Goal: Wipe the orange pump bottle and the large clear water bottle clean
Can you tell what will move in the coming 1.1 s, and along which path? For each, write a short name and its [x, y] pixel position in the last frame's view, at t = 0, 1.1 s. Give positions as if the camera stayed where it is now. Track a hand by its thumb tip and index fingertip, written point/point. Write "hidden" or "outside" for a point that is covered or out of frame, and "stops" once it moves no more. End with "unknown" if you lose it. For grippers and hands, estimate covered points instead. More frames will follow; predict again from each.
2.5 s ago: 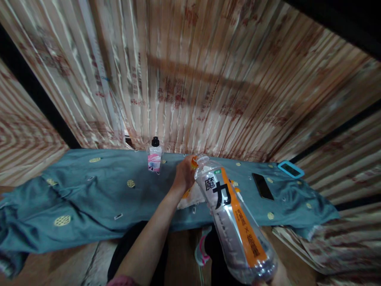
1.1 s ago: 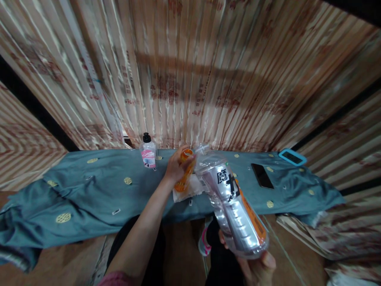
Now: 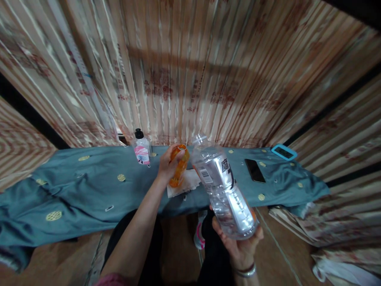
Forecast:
left hand: [182, 151]/[181, 147] [190, 153]/[184, 146]
right hand: [264, 226]/[235, 203] [252, 212]/[223, 197]

